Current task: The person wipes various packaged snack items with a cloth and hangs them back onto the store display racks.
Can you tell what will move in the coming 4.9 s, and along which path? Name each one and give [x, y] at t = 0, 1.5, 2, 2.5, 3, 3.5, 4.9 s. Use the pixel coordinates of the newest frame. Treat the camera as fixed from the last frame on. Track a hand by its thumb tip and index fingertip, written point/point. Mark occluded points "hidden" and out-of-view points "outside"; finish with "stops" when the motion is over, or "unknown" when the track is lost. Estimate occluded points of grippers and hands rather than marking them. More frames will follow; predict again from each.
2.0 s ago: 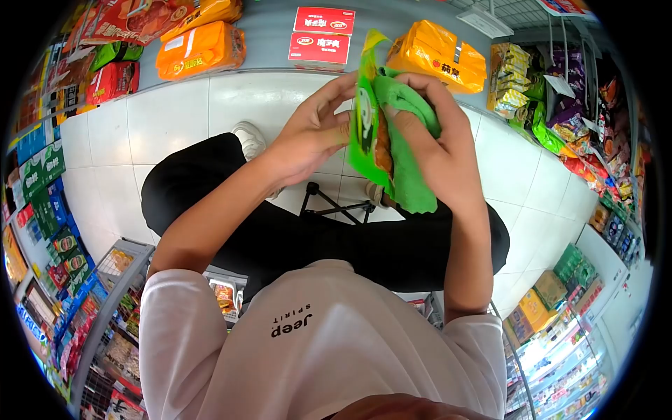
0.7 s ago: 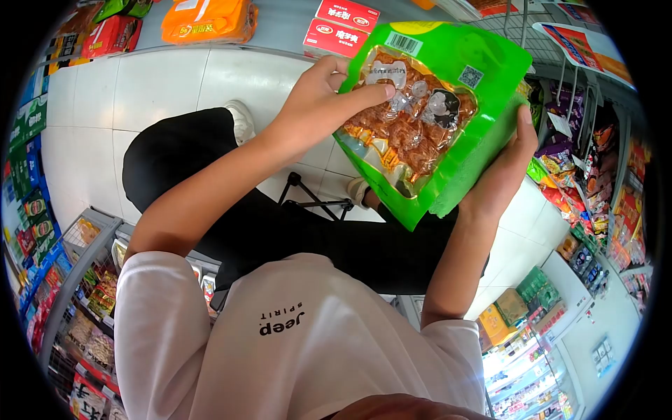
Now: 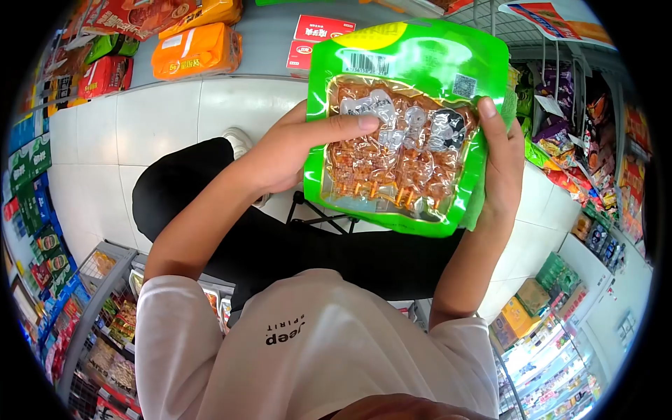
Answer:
green snack packet with clear window: [404, 131] [395, 108] [390, 103] [380, 128] [392, 130] [385, 130] [352, 108]
green cleaning cloth: [485, 178] [384, 125] [396, 116] [391, 102] [428, 105] [437, 109] [327, 161]
left hand: [377, 124]/[385, 100] [359, 159]/[364, 96] [352, 149]/[367, 91] [371, 150]/[371, 77] [377, 148]/[379, 86] [375, 146]/[378, 107] [302, 69]/[348, 78]
right hand: [479, 97]/[468, 87] [379, 144]/[378, 105] [388, 138]/[393, 98] [393, 132]/[390, 98] [421, 124]/[426, 91] [433, 116]/[437, 85] [341, 193]/[324, 164]

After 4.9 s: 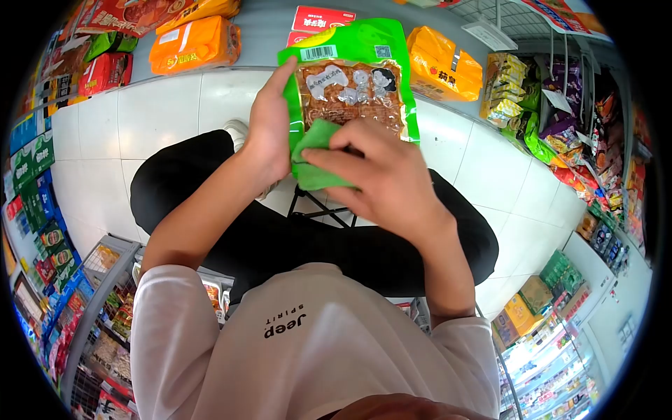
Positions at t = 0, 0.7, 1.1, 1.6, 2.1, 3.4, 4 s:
green snack packet with clear window: [349, 100] [346, 95] [362, 102] [367, 112] [357, 105] [345, 102] [357, 131]
green cleaning cloth: [320, 155] [338, 150] [344, 132] [390, 99] [345, 136] [411, 122] [401, 114]
left hand: [295, 61]/[345, 69] [289, 55]/[339, 60] [312, 62]/[353, 78] [326, 70]/[366, 88] [305, 63]/[345, 73] [292, 54]/[336, 63] [317, 61]/[352, 76]
right hand: [336, 188]/[316, 159] [350, 171]/[335, 140] [350, 162]/[337, 123] [381, 125]/[378, 83] [354, 163]/[336, 132] [397, 129]/[400, 93] [395, 130]/[393, 98]

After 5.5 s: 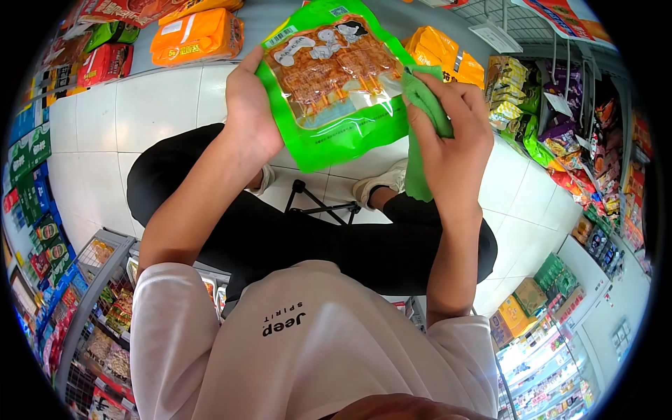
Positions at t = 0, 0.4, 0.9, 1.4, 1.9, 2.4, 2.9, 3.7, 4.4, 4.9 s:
green snack packet with clear window: [334, 82] [338, 74] [322, 65] [358, 78] [373, 110] [371, 120] [321, 34] [314, 27] [325, 25] [320, 20]
green cleaning cloth: [423, 121] [329, 138] [395, 119] [404, 126] [405, 147] [417, 148] [424, 120] [418, 134] stops
left hand: [263, 52]/[302, 47] [264, 56]/[307, 49] [265, 42]/[311, 43] [343, 123]/[370, 79] [370, 126]/[329, 45] [348, 89]/[334, 68] [258, 3]/[263, 2] outside outside outside
right hand: [413, 111]/[420, 79] [327, 166]/[320, 128] [380, 123]/[390, 80] [401, 95]/[406, 71] [388, 112]/[383, 94] [410, 108]/[407, 89] [416, 115]/[424, 83] [406, 141]/[419, 105] [407, 149]/[422, 116] [405, 149]/[419, 115]

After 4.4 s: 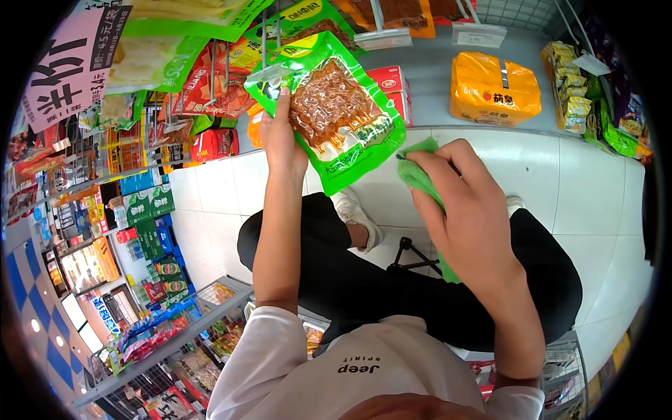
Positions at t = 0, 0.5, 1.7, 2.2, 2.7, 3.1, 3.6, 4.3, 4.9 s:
green snack packet with clear window: [331, 110] [332, 105] [323, 38] [326, 35] [322, 36] [322, 32] [321, 35] stops
green cleaning cloth: [422, 181] [419, 180] [407, 201] [404, 199] [393, 193] [411, 199] [439, 203] [444, 181] [381, 145]
left hand: [285, 89]/[288, 86] [291, 88]/[292, 84] [286, 45]/[285, 48] [287, 62]/[283, 61] [308, 69]/[300, 50] [313, 64]/[303, 42] [310, 60]/[302, 45] [251, 111]/[250, 109] [246, 117]/[246, 116]
right hand: [420, 195]/[419, 160] [418, 195]/[415, 161] [397, 200]/[395, 173] [394, 200]/[393, 175] [397, 208]/[389, 185] [424, 209]/[423, 194] [437, 212]/[439, 193] [411, 167]/[409, 142] [370, 147]/[369, 134]

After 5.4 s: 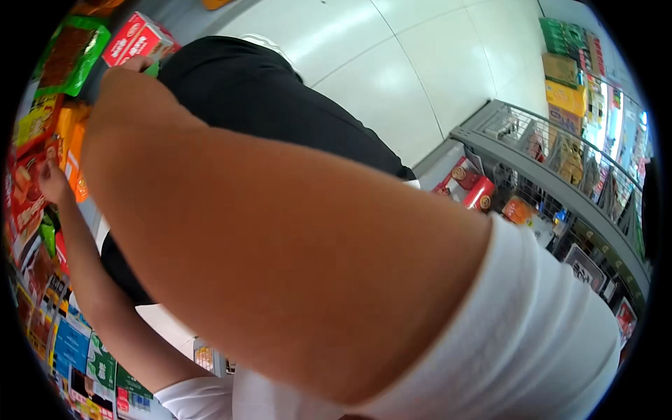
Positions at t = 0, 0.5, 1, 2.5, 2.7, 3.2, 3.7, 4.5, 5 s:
green cleaning cloth: [153, 69] [169, 77] [183, 85] [120, 58] [123, 57] hidden hidden hidden hidden
red and yellow cartoon snack pouch: [36, 121] [36, 121] [36, 121] [28, 165] [45, 184] [47, 204] [28, 204] [61, 158] [80, 156]
left hand: [49, 152]/[48, 159] [51, 155]/[48, 163] [54, 174]/[49, 179] [28, 173]/[28, 175] [39, 198]/[36, 194] [39, 228]/[44, 202] [25, 235]/[29, 178] [64, 190]/[69, 130] [72, 166]/[86, 110]
right hand: [138, 102]/[134, 92] [141, 119]/[138, 111] [147, 113]/[145, 108] [104, 89]/[94, 86] [94, 87]/[83, 85] unknown

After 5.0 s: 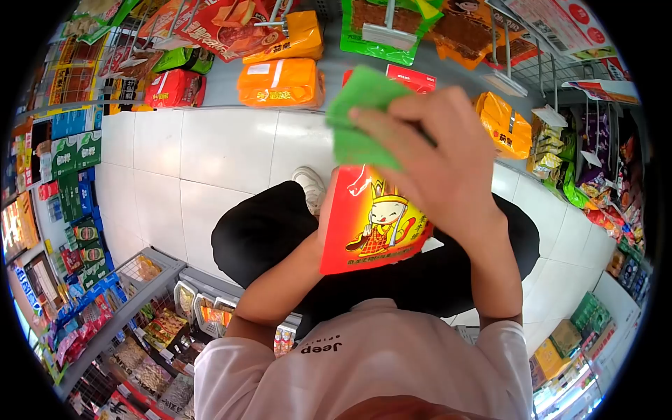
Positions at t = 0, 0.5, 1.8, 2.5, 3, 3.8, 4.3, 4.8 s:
green cleaning cloth: [365, 115] [408, 101] [416, 106] [417, 111] [458, 96] [364, 147] [354, 157] [327, 215]
red and yellow cartoon snack pouch: [378, 184] [390, 175] hidden hidden hidden hidden hidden hidden
right hand: [385, 155]/[364, 113] [407, 144]/[404, 96] [425, 148]/[418, 93] [428, 147]/[424, 99] [453, 126]/[459, 78] [385, 187]/[364, 144] [372, 195]/[352, 158] [351, 240]/[328, 218]

